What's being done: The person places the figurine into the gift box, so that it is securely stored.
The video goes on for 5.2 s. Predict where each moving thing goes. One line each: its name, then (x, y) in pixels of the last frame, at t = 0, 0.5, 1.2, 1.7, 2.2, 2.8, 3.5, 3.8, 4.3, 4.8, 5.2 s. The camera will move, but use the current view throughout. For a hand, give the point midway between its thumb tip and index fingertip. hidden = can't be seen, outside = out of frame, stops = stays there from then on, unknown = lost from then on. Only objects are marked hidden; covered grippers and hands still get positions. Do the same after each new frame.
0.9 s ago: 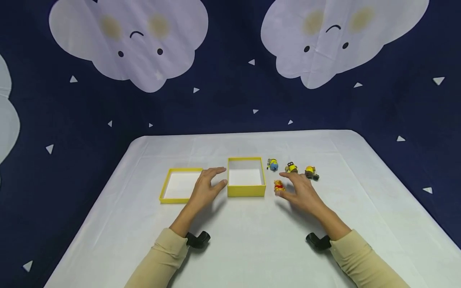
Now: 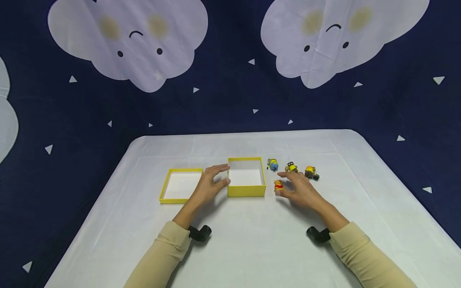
orange bear figurine with red shirt: (278, 186) (278, 186) (278, 187) (279, 187) (279, 186) (280, 183) (278, 178) (275, 176) (267, 174) (259, 173) (251, 172)
right hand: (278, 183) (279, 184) (280, 186) (280, 186) (280, 186) (280, 183) (279, 177) (275, 175) (268, 173) (258, 172) (251, 171)

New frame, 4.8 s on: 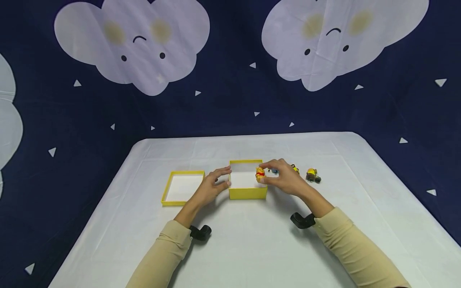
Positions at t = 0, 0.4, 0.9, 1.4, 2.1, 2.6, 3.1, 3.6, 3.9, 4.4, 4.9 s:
orange bear figurine with red shirt: (260, 174) (252, 174) (246, 175) (241, 177) (237, 178) (236, 181) (236, 183) (235, 184) (235, 185) hidden hidden
right hand: (260, 174) (252, 173) (245, 174) (241, 176) (236, 177) (235, 180) (235, 183) stops

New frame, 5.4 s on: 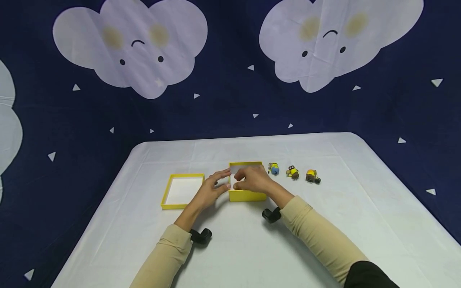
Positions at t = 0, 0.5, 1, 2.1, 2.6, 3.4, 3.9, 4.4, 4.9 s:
right hand: (234, 183) (238, 176) (251, 168) (300, 163) (311, 165) (314, 173) (314, 175) (311, 173) (309, 173)

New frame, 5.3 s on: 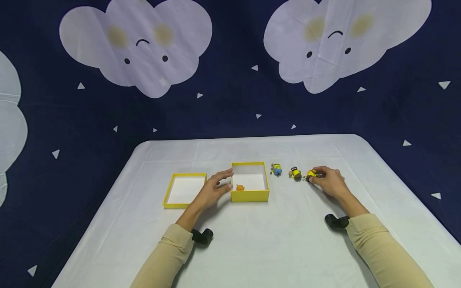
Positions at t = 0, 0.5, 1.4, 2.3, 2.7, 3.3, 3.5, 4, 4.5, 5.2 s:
yellow minion figurine with dark ball: (312, 175) (313, 173) (297, 169) (275, 171) (268, 173) (261, 176) (259, 177) (256, 181) (255, 184) (254, 187)
right hand: (313, 174) (315, 170) (299, 166) (275, 170) (268, 171) (260, 174) (259, 176) (256, 179) (255, 182) (255, 186)

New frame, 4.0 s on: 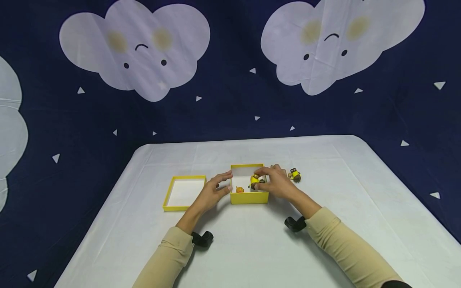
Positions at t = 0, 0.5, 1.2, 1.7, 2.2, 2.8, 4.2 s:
right hand: (255, 180) (254, 184) (254, 188) (254, 189) (254, 190) (254, 190) (267, 165)

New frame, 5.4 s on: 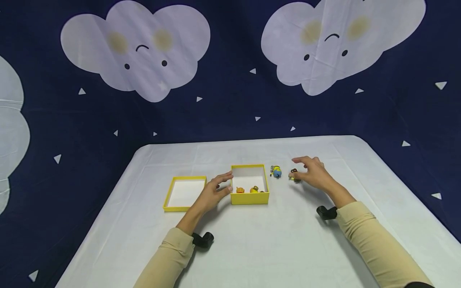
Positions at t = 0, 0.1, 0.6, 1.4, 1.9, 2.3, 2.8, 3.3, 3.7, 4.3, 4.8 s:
yellow minion figurine with black goggles: (295, 174) (295, 174) (295, 174) (295, 174) (296, 175) (297, 174) (298, 173) (293, 170) (284, 169) (269, 170) (260, 171)
right hand: (293, 167) (295, 168) (297, 172) (295, 174) (297, 174) (298, 175) (299, 173) (293, 170) (284, 168) (268, 169) (258, 170)

